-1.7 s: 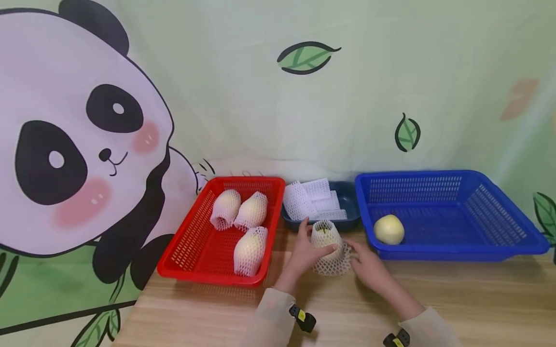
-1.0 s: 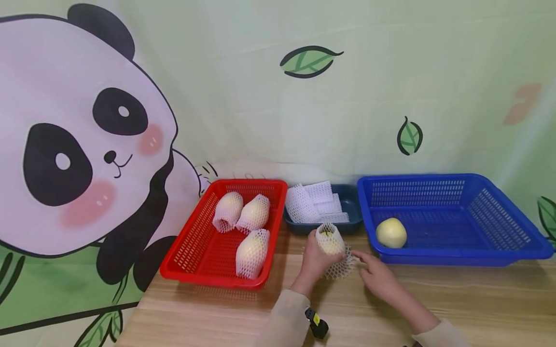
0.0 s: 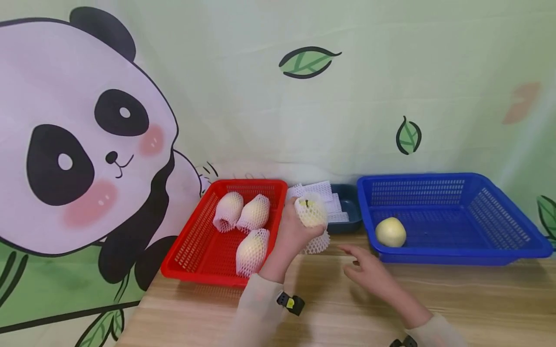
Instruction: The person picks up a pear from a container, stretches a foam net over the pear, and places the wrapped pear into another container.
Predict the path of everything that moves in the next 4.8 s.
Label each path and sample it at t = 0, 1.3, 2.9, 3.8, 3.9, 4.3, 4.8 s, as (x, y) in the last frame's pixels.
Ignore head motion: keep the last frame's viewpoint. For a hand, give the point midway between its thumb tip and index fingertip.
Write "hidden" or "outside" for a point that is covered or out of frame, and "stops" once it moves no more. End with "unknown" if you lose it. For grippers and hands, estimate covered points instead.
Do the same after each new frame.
pear wrapped in white foam net: (313, 218) (210, 220) (219, 245) (214, 247) (213, 248) stops
left hand: (306, 210) (222, 211) (220, 235) unknown
right hand: (333, 249) (250, 273) (251, 278) (249, 276) (249, 276) (250, 276) (263, 261)

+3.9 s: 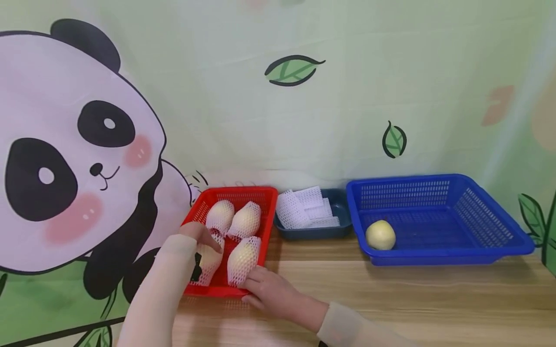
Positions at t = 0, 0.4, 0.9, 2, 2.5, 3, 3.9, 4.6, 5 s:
right hand: (241, 285) (242, 285) (254, 268) (349, 205) (362, 201) (371, 212) (369, 227) stops

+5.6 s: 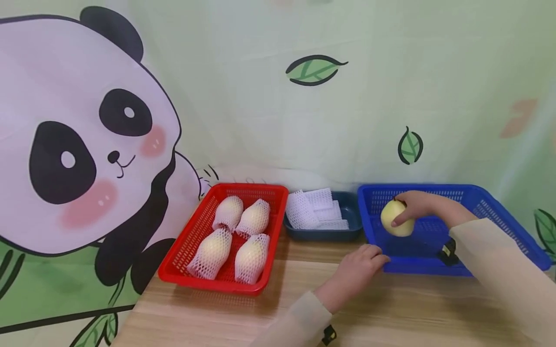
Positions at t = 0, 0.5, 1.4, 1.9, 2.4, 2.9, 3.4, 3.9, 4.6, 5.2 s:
yellow pear: (397, 218) (384, 210) (334, 240) (326, 254) (325, 259) stops
white foam net sleeve: (301, 210) (301, 210) (301, 210) (301, 210) (301, 210) (301, 210) (301, 210) (301, 210) (301, 210) (312, 214)
left hand: (373, 255) (365, 256) (300, 256) (291, 261) (290, 263) (290, 264) (292, 258) (299, 224) (308, 203) (305, 205)
right hand: (381, 210) (369, 204) (324, 233) (318, 247) (317, 252) (316, 254) (318, 254) (331, 268) (334, 281) (335, 281)

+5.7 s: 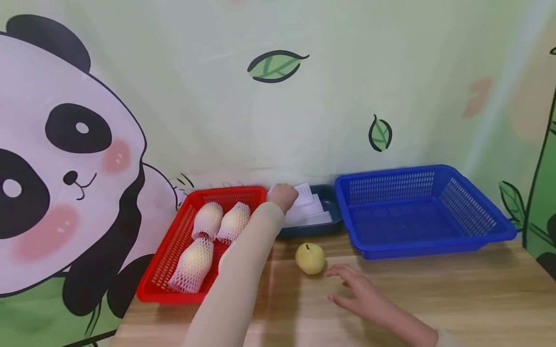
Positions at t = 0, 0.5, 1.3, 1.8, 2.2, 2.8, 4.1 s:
white foam net sleeve: (289, 209) (290, 206) (294, 192) (298, 216) (296, 215) (298, 220) (306, 254)
left hand: (286, 200) (282, 191) (283, 178) (294, 200) (297, 212) (298, 212) (295, 252)
right hand: (320, 276) (315, 273) (312, 238) (304, 222) (302, 219) (302, 220) (316, 241)

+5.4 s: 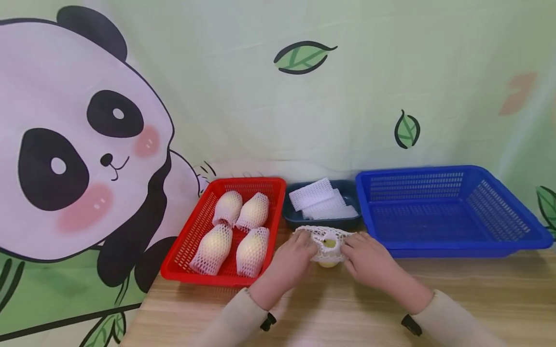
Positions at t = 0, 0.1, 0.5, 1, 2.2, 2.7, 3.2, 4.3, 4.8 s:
yellow pear: (328, 252) (328, 252) (328, 252) (328, 252) (327, 249) (327, 248) (329, 249) (327, 217) (293, 191)
white foam net sleeve: (327, 243) (327, 243) (327, 244) (328, 246) (327, 247) (328, 248) (330, 249) (327, 216) (291, 192)
left hand: (306, 251) (307, 249) (308, 252) (312, 255) (313, 246) (317, 234) (322, 237) (316, 207) (285, 185)
right hand: (338, 249) (337, 247) (333, 243) (336, 247) (330, 244) (334, 250) (350, 274) (346, 270) (312, 258)

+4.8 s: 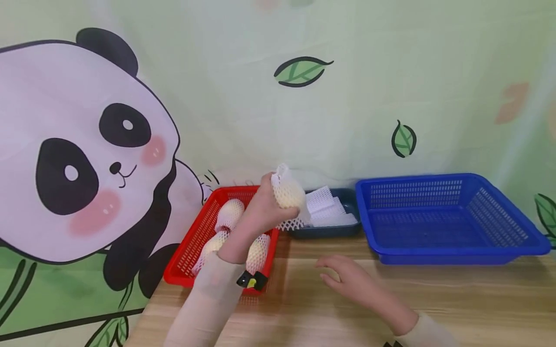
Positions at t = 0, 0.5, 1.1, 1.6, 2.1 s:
yellow pear: (289, 196) (246, 194) (232, 207) (235, 221) hidden
white foam net sleeve: (289, 198) (246, 195) (232, 208) (235, 221) hidden
left hand: (283, 191) (244, 190) (234, 201) (239, 211) unknown
right hand: (311, 263) (279, 267) (266, 269) (262, 273) unknown

